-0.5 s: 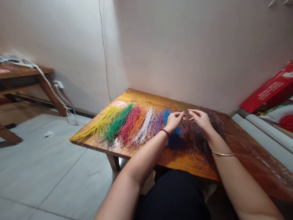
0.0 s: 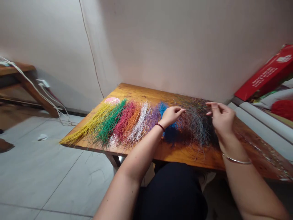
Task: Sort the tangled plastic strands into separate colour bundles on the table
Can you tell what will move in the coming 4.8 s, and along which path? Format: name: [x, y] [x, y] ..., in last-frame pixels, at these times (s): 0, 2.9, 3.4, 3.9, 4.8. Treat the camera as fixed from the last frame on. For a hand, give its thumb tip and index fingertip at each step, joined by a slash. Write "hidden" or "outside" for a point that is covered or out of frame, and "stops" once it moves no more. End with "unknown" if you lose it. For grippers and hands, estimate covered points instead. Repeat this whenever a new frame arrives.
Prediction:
small bunch of mixed-colour plastic strands: hidden hidden hidden [268, 67] [186, 109]
left hand: [186, 110]/[185, 114] [175, 110]/[172, 110] [175, 110]/[172, 109] [174, 109]/[171, 108] [185, 110]/[181, 110]

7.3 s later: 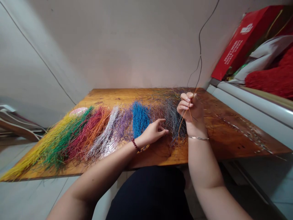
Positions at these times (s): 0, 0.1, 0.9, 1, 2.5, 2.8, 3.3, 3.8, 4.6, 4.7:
small bunch of mixed-colour plastic strands: [194, 95] [193, 95] [188, 94] [188, 94] [178, 94] [178, 94] [178, 94] [178, 94] [182, 93] [186, 92]
left hand: [169, 132]/[167, 122] [169, 131]/[167, 122] [166, 127]/[168, 120] [163, 121]/[165, 118] [167, 124]/[164, 132] [168, 126]/[166, 119] [173, 133]/[173, 132] [179, 146]/[180, 133] [169, 157]/[174, 163] [163, 152]/[167, 159]
right hand: [195, 92]/[180, 98] [194, 92]/[180, 99] [188, 95]/[182, 101] [187, 95]/[182, 101] [178, 95]/[177, 99] [178, 95]/[177, 100] [178, 94]/[176, 99] [178, 95]/[176, 98] [181, 92]/[174, 98] [186, 91]/[176, 97]

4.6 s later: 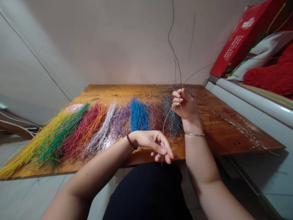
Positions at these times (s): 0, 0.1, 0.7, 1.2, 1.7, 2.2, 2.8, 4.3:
small bunch of mixed-colour plastic strands: [181, 89] [185, 88] [197, 88] [187, 90] [158, 99] [148, 105] [148, 105] [164, 99]
left hand: [166, 154]/[172, 160] [160, 150]/[165, 156] [165, 120]/[168, 120] [166, 126]/[172, 127] [154, 110]/[155, 109] [145, 102]/[147, 103] [139, 99]/[140, 98] [156, 117]/[153, 114]
right hand: [180, 88]/[173, 95] [185, 87]/[174, 93] [197, 87]/[185, 89] [185, 88]/[181, 94] [159, 101]/[159, 101] [149, 107]/[150, 108] [149, 107]/[150, 107] [165, 97]/[165, 98]

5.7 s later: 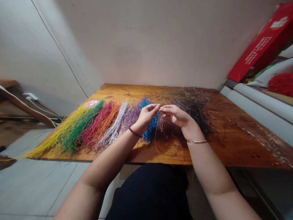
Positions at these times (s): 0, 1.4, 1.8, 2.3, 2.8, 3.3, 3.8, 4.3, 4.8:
small bunch of mixed-colour plastic strands: [160, 108] [161, 107] [176, 101] [212, 98] [210, 97] [210, 97] [209, 97] [178, 103] [162, 107]
left hand: [161, 106]/[162, 107] [158, 104]/[161, 105] [149, 101]/[151, 100] [170, 120]/[168, 116] [171, 119]/[172, 118] [173, 119]/[175, 119] [173, 122]/[176, 121] [173, 131]/[180, 125] [162, 106]/[165, 107]
right hand: [161, 111]/[160, 109] [164, 108]/[164, 108] [179, 101]/[180, 103] [213, 96]/[204, 100] [210, 97]/[201, 99] [209, 96]/[197, 101] [208, 96]/[194, 99] [180, 102]/[179, 103] [164, 110]/[163, 110]

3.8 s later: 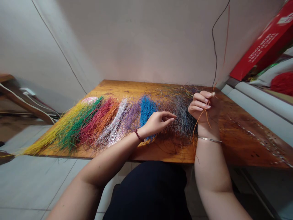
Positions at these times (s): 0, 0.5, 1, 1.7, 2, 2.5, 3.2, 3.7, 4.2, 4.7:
small bunch of mixed-colour plastic strands: [212, 94] [180, 100] [163, 104] [159, 103] [161, 100] [164, 104] [168, 108] [165, 104] [165, 104] [170, 99]
left hand: [174, 120]/[177, 119] [174, 129]/[181, 123] [163, 103]/[166, 104] [159, 100]/[161, 100] [158, 99]/[160, 98] [165, 104]/[166, 106] [167, 109]/[170, 109] [165, 105]/[167, 105] [166, 105]/[167, 108] [170, 111]/[168, 114]
right hand: [211, 93]/[196, 97] [182, 99]/[181, 101] [165, 107]/[164, 107] [162, 111]/[159, 108] [166, 105]/[164, 105] [163, 129]/[161, 131] [165, 130]/[164, 132] [166, 128]/[165, 131] [166, 105]/[165, 110] [171, 97]/[171, 99]

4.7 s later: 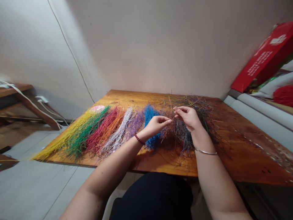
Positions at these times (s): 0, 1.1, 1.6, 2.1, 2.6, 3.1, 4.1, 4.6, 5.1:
small bunch of mixed-colour plastic strands: [174, 110] [172, 113] [172, 114] [169, 113] [168, 113] [167, 113] [167, 113] [169, 110] [188, 102]
left hand: [173, 121]/[172, 125] [171, 119]/[171, 121] [172, 121]/[173, 122] [169, 118]/[169, 120] [170, 119]/[170, 118] [166, 119]/[166, 118] [168, 119]/[168, 120] [158, 107]/[160, 109] unknown
right hand: [174, 108]/[174, 110] [173, 109]/[172, 110] [175, 108]/[171, 109] [170, 110]/[167, 112] [168, 111]/[164, 113] [168, 111]/[165, 113] [167, 112]/[164, 114] [171, 109]/[168, 109] [188, 104]/[188, 101]

